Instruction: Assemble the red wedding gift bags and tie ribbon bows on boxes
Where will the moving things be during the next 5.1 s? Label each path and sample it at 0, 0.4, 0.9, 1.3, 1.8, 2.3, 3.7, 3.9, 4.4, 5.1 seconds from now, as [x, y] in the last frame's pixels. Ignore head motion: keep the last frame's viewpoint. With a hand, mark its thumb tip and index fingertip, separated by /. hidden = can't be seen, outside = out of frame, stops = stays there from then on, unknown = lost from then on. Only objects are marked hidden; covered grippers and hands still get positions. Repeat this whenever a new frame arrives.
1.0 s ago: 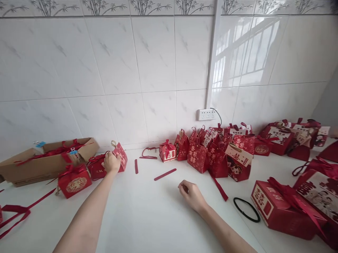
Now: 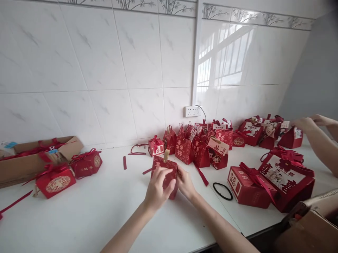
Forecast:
red floral gift bag with gold loop handle: [165, 176] [153, 180] [155, 185] [152, 177] [147, 175] [147, 176] [151, 178] stops
left hand: [171, 178]/[172, 171] [150, 170]/[144, 170] [160, 178]/[158, 177] [161, 185]/[161, 183] [158, 185]/[162, 186] [160, 184]/[162, 187] [162, 186]/[162, 186] [161, 187]/[162, 188] [161, 185]/[160, 186] [156, 189]/[161, 183]
right hand: [174, 173]/[169, 170] [162, 170]/[157, 170] [164, 173]/[162, 174] [168, 182]/[163, 182] [169, 179]/[166, 183] [166, 185]/[165, 184] [166, 187]/[162, 184] [167, 186]/[165, 185] [165, 182]/[165, 185] [168, 177]/[166, 181]

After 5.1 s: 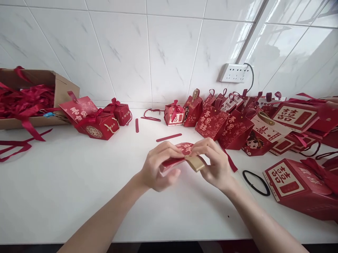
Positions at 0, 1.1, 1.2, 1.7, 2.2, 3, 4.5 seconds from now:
red floral gift bag with gold loop handle: [178, 153] [182, 164] [182, 165] [182, 165] [183, 166] [188, 165] [189, 166]
left hand: [180, 168]/[185, 160] [183, 150]/[181, 146] [183, 150]/[182, 151] [183, 150]/[180, 153] [184, 152]/[181, 153] [188, 148]/[184, 153] [189, 150]/[184, 153]
right hand: [195, 153]/[192, 158] [190, 149]/[193, 144] [189, 150]/[194, 146] [189, 149]/[188, 150] [187, 152]/[185, 151] [196, 150]/[191, 150] [192, 147]/[191, 151]

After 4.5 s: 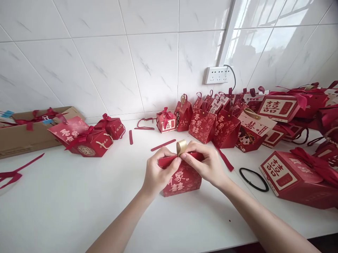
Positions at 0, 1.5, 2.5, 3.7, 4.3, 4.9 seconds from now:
red floral gift bag with gold loop handle: [181, 174] [164, 154] [179, 177] [188, 155] [190, 152] [189, 152]
left hand: [179, 157]/[176, 162] [165, 153]/[164, 159] [168, 150]/[162, 158] [179, 163]/[178, 151] [186, 172]/[175, 145] [183, 169]/[175, 148]
right hand: [181, 154]/[181, 159] [186, 159]/[190, 150] [186, 156]/[180, 153] [212, 132]/[209, 136] [218, 128]/[217, 134] [220, 128]/[217, 133]

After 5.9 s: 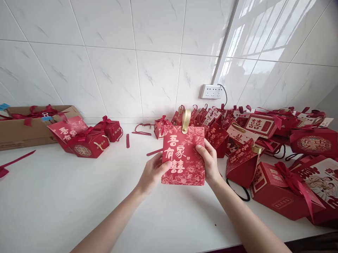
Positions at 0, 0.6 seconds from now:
red floral gift bag with gold loop handle: [183, 155] [227, 150]
left hand: [172, 161]/[173, 158] [170, 174]/[179, 174]
right hand: [196, 145]/[193, 142] [204, 141]/[198, 139]

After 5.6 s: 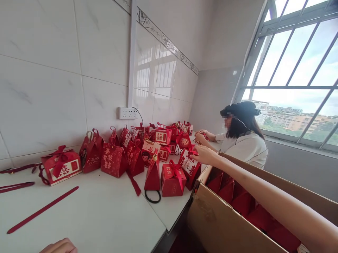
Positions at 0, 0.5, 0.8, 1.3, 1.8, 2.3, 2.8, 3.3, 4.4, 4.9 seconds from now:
red gift bag with wedding couple picture: [189, 167] [185, 155] [169, 135] outside [58, 238] [72, 245] [76, 242] [78, 242] [76, 244] [74, 240]
right hand: [191, 154]/[194, 154] [190, 150]/[190, 149] [181, 129]/[182, 125] [51, 203]/[58, 188] [75, 195]/[82, 199] [68, 203]/[70, 203] [72, 206]/[80, 200] [69, 226]/[80, 210] [70, 220]/[78, 213] [70, 213]/[76, 199]

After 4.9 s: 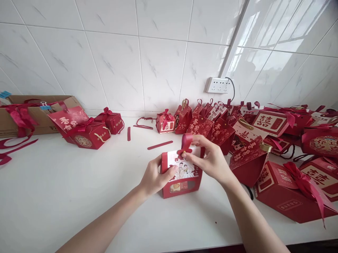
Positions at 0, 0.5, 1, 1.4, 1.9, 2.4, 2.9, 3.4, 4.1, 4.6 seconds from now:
red gift bag with wedding couple picture: [182, 172] [180, 158] [181, 171] [177, 174] [177, 174] [178, 175] [179, 176] stops
left hand: [176, 164]/[173, 165] [174, 171]/[174, 157] [173, 162]/[172, 157] [176, 156]/[174, 150] [177, 156]/[174, 153] [176, 155]/[173, 156] [177, 156]/[174, 159] [178, 156]/[176, 158] stops
right hand: [184, 153]/[186, 146] [188, 142]/[185, 143] [185, 150]/[183, 153] [180, 155]/[177, 156] [182, 154]/[180, 158] [183, 155]/[180, 159] [184, 155]/[181, 157] [182, 149]/[185, 153] [183, 152]/[185, 157] [184, 151]/[185, 157]

